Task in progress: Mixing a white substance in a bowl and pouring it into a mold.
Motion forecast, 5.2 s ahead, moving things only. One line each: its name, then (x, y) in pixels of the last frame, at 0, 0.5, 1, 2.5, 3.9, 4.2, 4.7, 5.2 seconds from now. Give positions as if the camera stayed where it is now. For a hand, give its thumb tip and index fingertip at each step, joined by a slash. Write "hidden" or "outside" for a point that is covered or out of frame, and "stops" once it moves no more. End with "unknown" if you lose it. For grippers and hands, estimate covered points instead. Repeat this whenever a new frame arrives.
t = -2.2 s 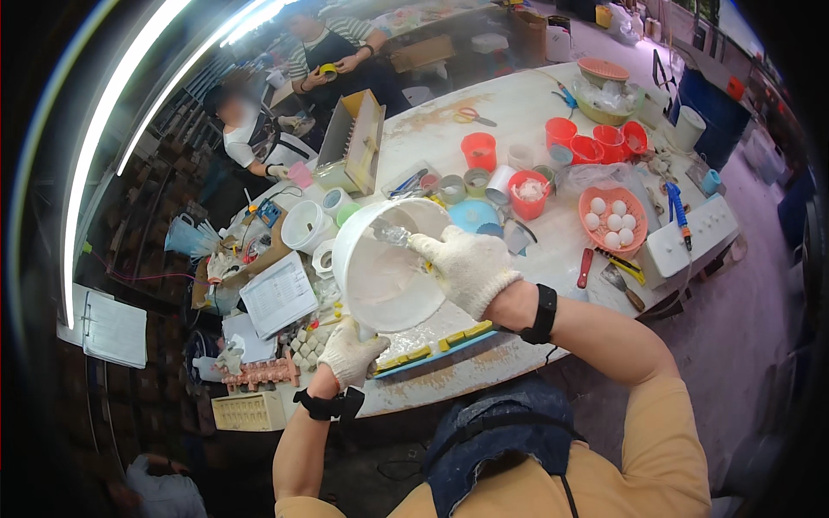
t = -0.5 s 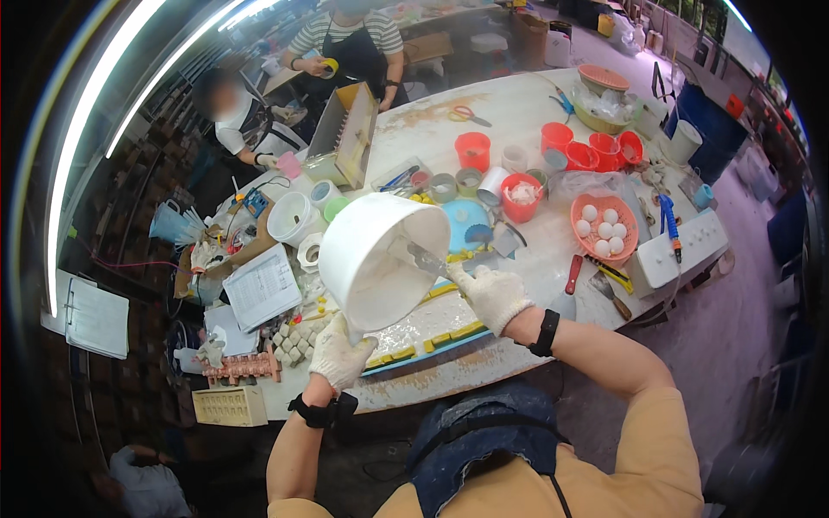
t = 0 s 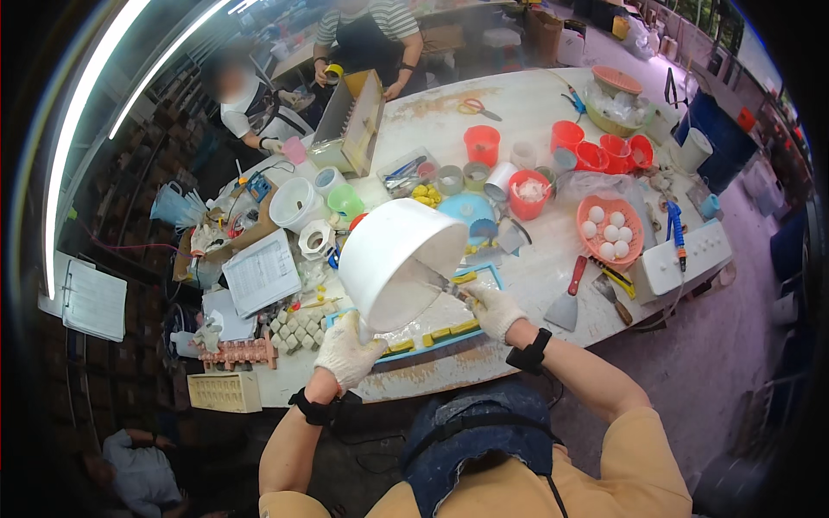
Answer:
white plastic bowl with handle: (402, 263) (326, 285) (314, 304) (388, 270) (406, 256) (415, 249) (386, 243) (397, 243)
long metal spatula with wooden handle: (448, 286) (452, 313) (446, 326) (436, 294) (482, 278) (478, 299) (525, 314) (525, 319)
left hand: (382, 340)/(364, 328) (343, 352)/(331, 345) (334, 372)/(322, 366) (382, 347)/(368, 331) (403, 332)/(395, 330) (407, 328)/(395, 319) (402, 318)/(392, 314) (407, 319)/(396, 315)
right hand: (468, 300)/(464, 293) (477, 318)/(470, 306) (473, 337)/(466, 327) (466, 319)/(456, 300) (510, 297)/(505, 283) (506, 313)/(500, 306) (547, 330)/(545, 316) (543, 340)/(542, 325)

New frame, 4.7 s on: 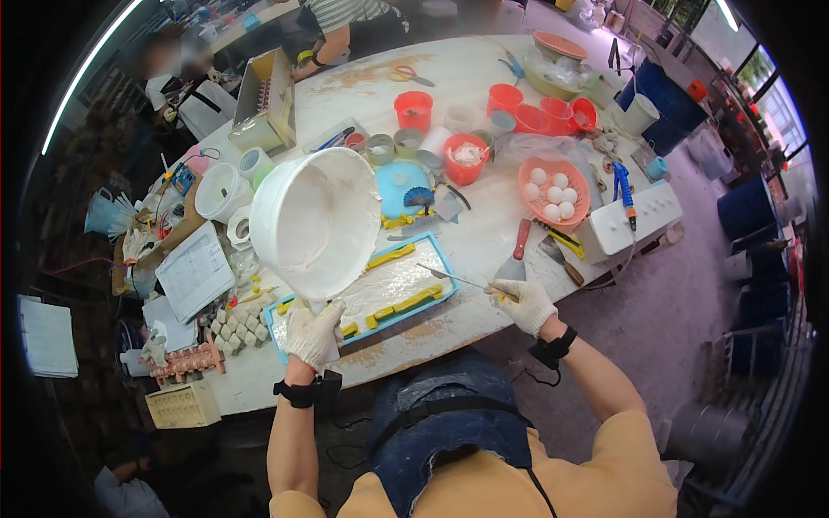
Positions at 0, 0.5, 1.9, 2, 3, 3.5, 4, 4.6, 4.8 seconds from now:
white plastic bowl with handle: (315, 223) (326, 222) (343, 235) (342, 237) (298, 258) (337, 252) (332, 229) (331, 248) (324, 249)
long metal spatula with wooden handle: (471, 284) (473, 289) (412, 221) (407, 229) (309, 277) (369, 195) (381, 268) (391, 224) (385, 253)
left hand: (341, 303)/(330, 300) (347, 303)/(335, 300) (344, 318)/(330, 306) (346, 318)/(331, 306) (317, 325)/(329, 323) (339, 336)/(328, 335) (340, 318)/(327, 314) (347, 342)/(337, 327) (346, 342)/(337, 329)
right hand: (497, 299)/(493, 284) (494, 309)/(491, 293) (443, 247)/(430, 227) (441, 255)/(429, 236) (331, 275)/(316, 295) (405, 211)/(390, 195) (411, 285)/(399, 273) (427, 225)/(419, 218) (409, 260)/(405, 251)

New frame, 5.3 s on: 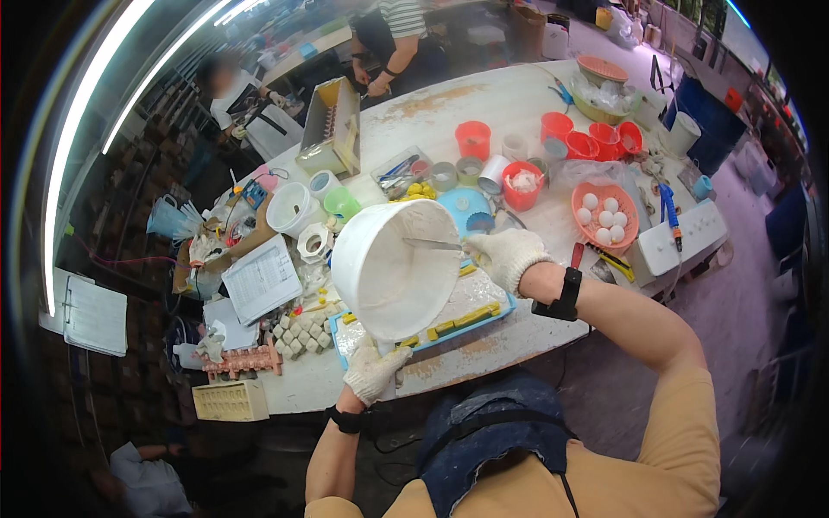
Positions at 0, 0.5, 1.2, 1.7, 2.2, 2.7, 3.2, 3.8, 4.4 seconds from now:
white plastic bowl with handle: (395, 269) (386, 273) (352, 278) (371, 274) (372, 279) (396, 274) (321, 294) (301, 381) (286, 392)
long metal spatula with wooden handle: (449, 246) (423, 309) (448, 305) (424, 298) (500, 271) (471, 299) (520, 292) (510, 306) (522, 300)
left hand: (410, 353)/(401, 343) (405, 352)/(402, 345) (370, 343)/(371, 344) (382, 344)/(384, 347) (389, 351)/(389, 347) (404, 351)/(395, 342) (360, 353)/(370, 352) (334, 419)/(343, 410) (322, 429)/(329, 420)
right hand: (477, 252)/(478, 249) (446, 314)/(444, 307) (492, 320)/(471, 306) (460, 303)/(457, 312) (531, 281)/(526, 275) (507, 312)/(494, 298) (546, 313)/(539, 298) (533, 323)/(529, 309) (545, 323)/(543, 309)

